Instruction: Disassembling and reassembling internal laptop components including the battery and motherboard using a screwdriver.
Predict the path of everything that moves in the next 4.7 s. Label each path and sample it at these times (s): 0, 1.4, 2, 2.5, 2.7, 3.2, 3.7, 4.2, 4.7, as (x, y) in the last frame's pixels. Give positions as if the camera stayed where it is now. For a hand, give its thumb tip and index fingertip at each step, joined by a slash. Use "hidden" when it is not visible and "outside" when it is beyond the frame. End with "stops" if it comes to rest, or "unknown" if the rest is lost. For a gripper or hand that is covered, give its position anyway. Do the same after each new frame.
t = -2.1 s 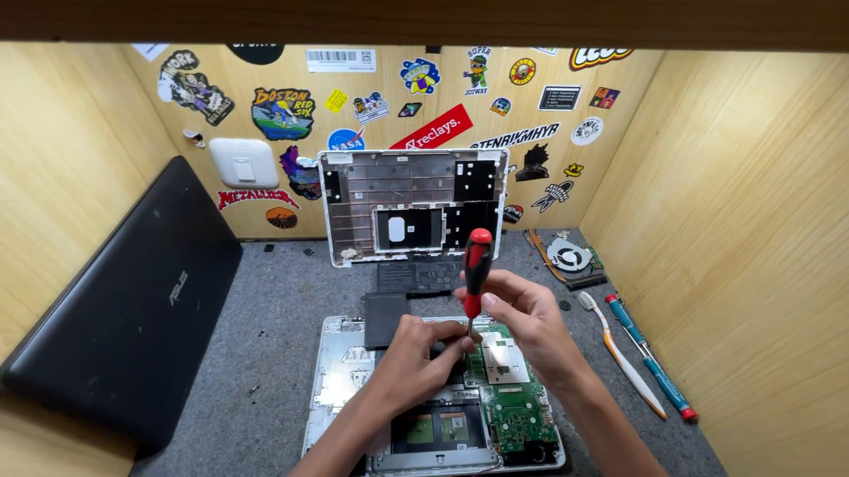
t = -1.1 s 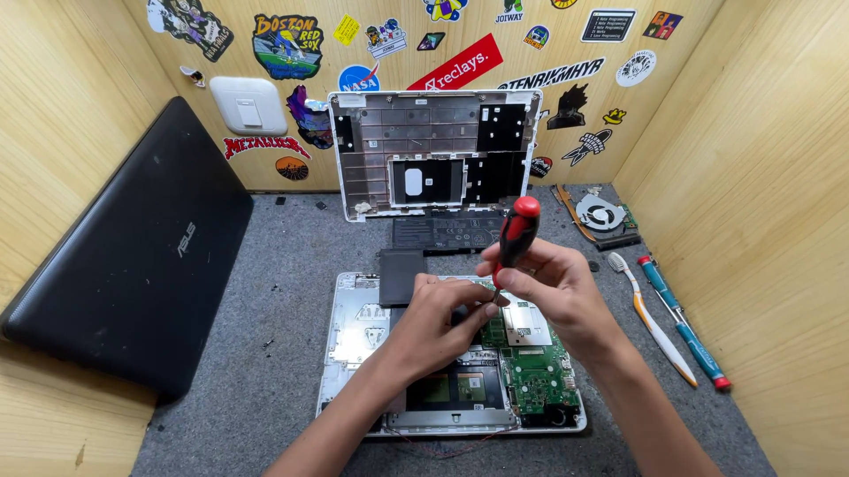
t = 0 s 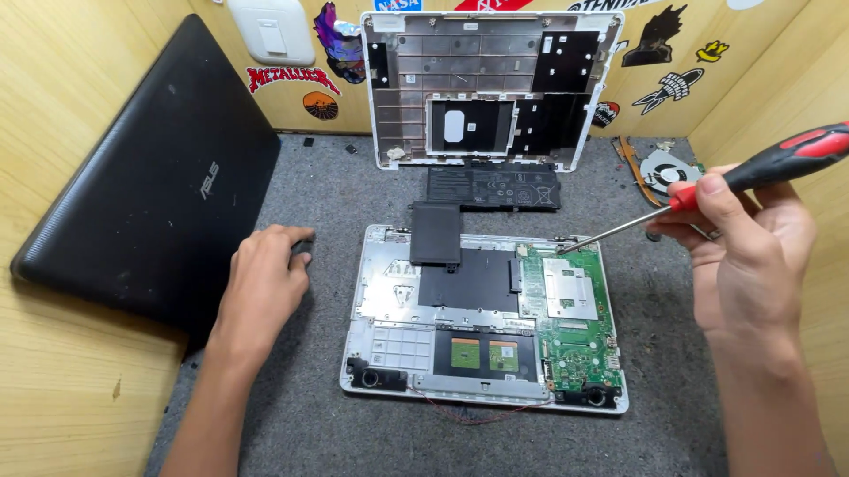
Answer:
red and black screwdriver: (723, 184) (721, 197) (700, 227) (692, 245) (691, 252) (688, 252) (690, 247) (683, 237) (685, 237)
left hand: (301, 254)/(311, 230) (480, 204)/(472, 236) (521, 229)/(531, 258) (512, 231)/(517, 268) (509, 236)/(515, 271) (510, 234)/(514, 272) (512, 239)/(513, 273) stops
right hand: (705, 178)/(711, 181) (710, 185)/(701, 199) (674, 227)/(698, 212) (663, 245)/(696, 232) (665, 252)/(695, 237) (660, 252)/(691, 240) (666, 247)/(694, 232) (669, 237)/(685, 222) (674, 238)/(688, 224)

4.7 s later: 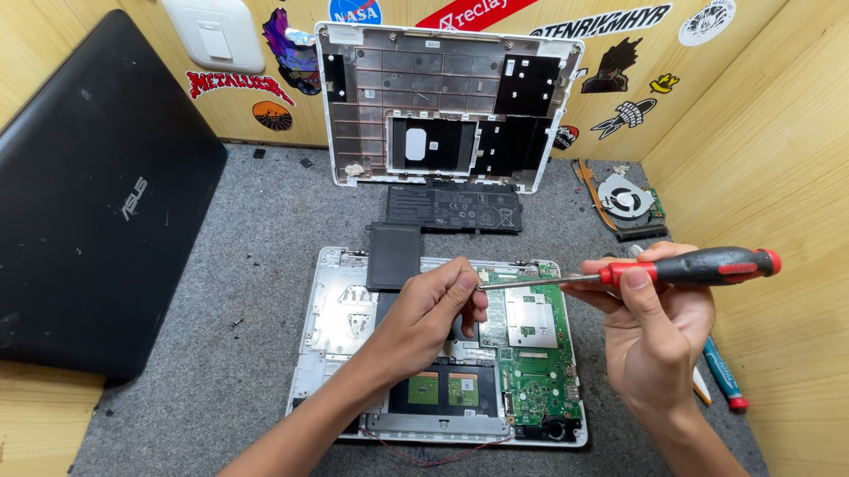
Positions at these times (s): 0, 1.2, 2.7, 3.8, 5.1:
red and black screwdriver: (645, 273) (636, 263) (619, 271) stops
left hand: (475, 277)/(476, 307) (484, 313)/(485, 281) (480, 308)/(480, 296) (492, 316)/(493, 272) (492, 313)/(491, 269)
right hand: (634, 274)/(647, 259) (613, 259)/(637, 249) (594, 266)/(621, 260) stops

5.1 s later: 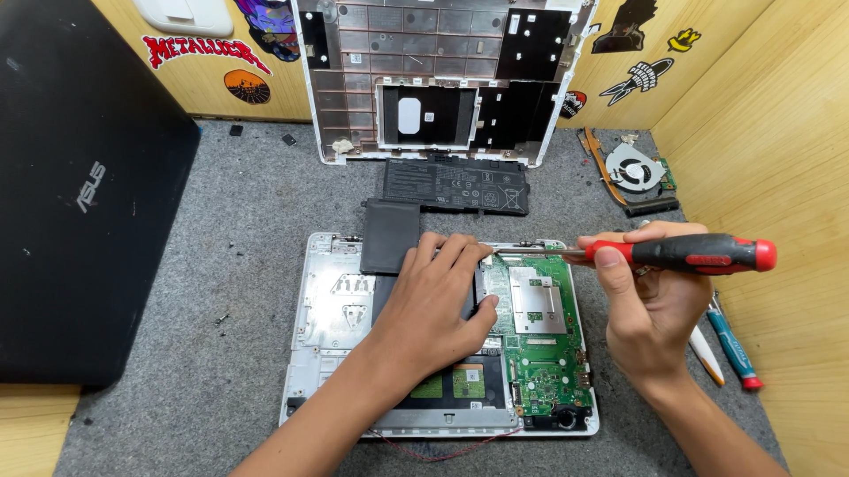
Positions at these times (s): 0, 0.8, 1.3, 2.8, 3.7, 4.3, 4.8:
red and black screwdriver: (634, 254) (654, 256) (673, 253) (672, 258) (669, 260) (656, 247) (679, 234)
left hand: (495, 300)/(492, 252) (501, 274)/(494, 255) (493, 252)/(499, 259) (490, 247)/(493, 265) (489, 257)/(493, 268) (480, 256)/(486, 268) (471, 256)/(494, 242)
right hand: (604, 247)/(635, 240) (627, 250)/(660, 239) (643, 248)/(679, 236) (643, 256)/(677, 243) (644, 255)/(667, 244) (628, 237)/(629, 240) (663, 221)/(674, 218)

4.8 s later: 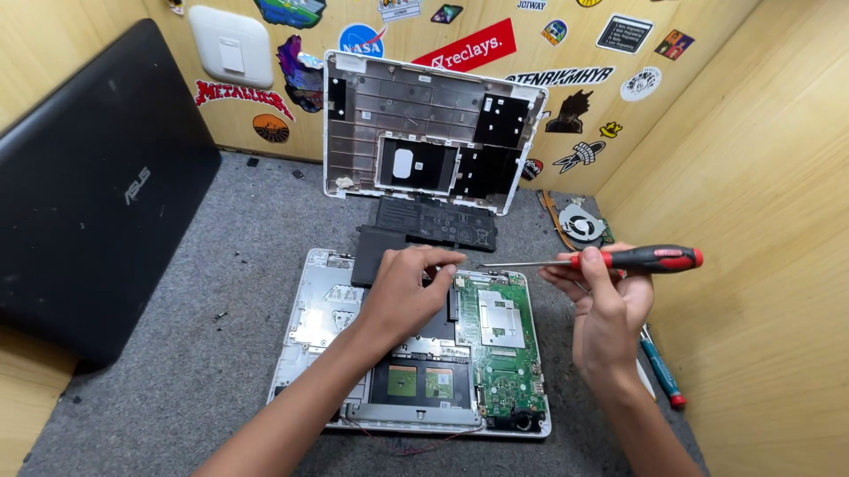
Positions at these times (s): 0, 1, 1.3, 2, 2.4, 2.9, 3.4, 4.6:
red and black screwdriver: (605, 260) (578, 240) (573, 243) stops
left hand: (447, 267)/(466, 259) (459, 284)/(459, 269) (459, 272)/(463, 272) (460, 277)/(454, 285) (456, 277)/(454, 286) (455, 278)/(442, 294) (453, 279)/(444, 290) (456, 280)/(457, 278)
right hand: (592, 248)/(602, 249) (564, 227)/(572, 231) (569, 229)/(571, 237) (559, 240)/(571, 241) (555, 241)/(568, 241) (559, 240)/(574, 239) (551, 244)/(567, 241) (554, 242)/(567, 240)

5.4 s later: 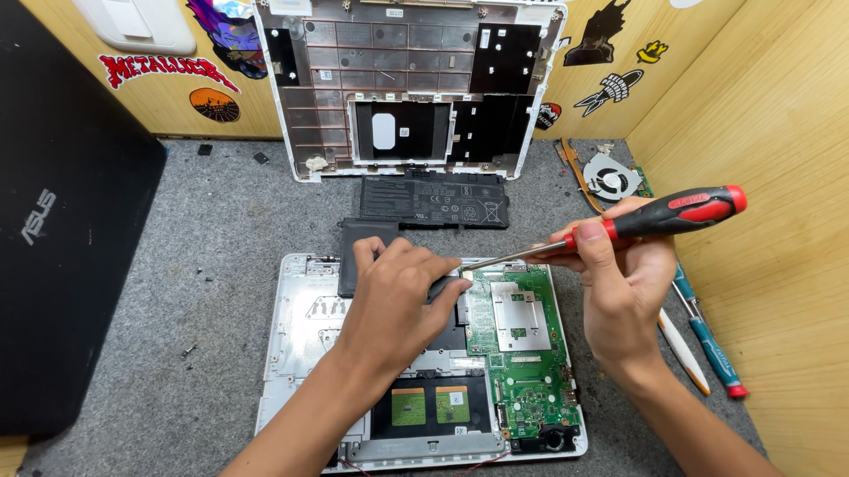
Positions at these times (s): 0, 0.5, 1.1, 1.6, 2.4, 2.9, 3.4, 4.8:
red and black screwdriver: (613, 229) (611, 229) (609, 236) (602, 236) (595, 249) (590, 260) (589, 256) (617, 237)
left hand: (467, 284)/(460, 268) (504, 342)/(470, 267) (487, 387)/(458, 272) (486, 373)/(454, 276) (479, 312)/(456, 278) (464, 270)/(455, 276) (461, 265)/(456, 276) (467, 265)/(473, 268)
right hand: (587, 226)/(607, 219) (583, 219)/(611, 214) (578, 229)/(606, 222) (571, 229)/(601, 225) (562, 243)/(588, 237) (551, 253)/(583, 246) (548, 253)/(579, 244) (589, 229)/(617, 225)

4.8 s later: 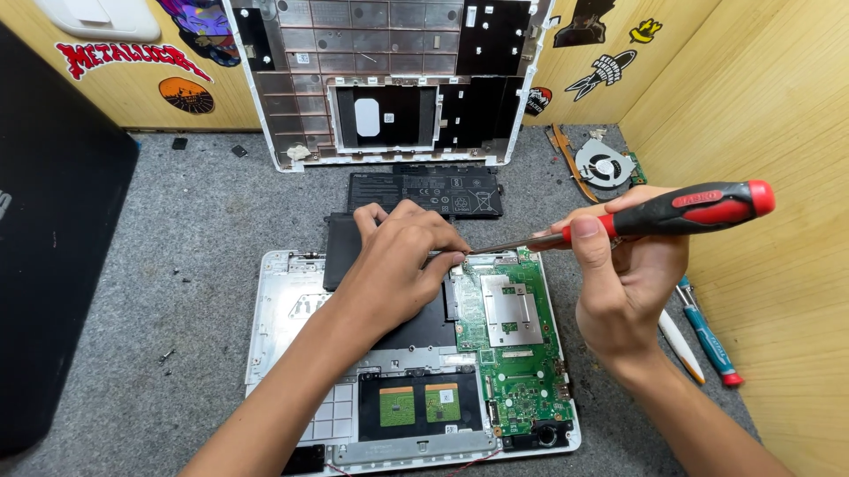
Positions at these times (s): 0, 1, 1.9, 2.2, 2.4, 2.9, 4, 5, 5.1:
red and black screwdriver: (614, 224) (609, 219) (593, 229) (594, 229) (592, 231) (591, 228) (596, 221) (593, 236) (590, 233)
left hand: (460, 257)/(467, 259) (459, 264)/(471, 243) (443, 261)/(464, 267) stops
right hand: (586, 216)/(614, 212) (580, 210)/(605, 206) (560, 222)/(587, 217) (562, 224)/(592, 217) (559, 224)/(591, 218) (560, 225)/(591, 216) (566, 213)/(593, 209) (560, 227)/(576, 225) (559, 228)/(585, 222)

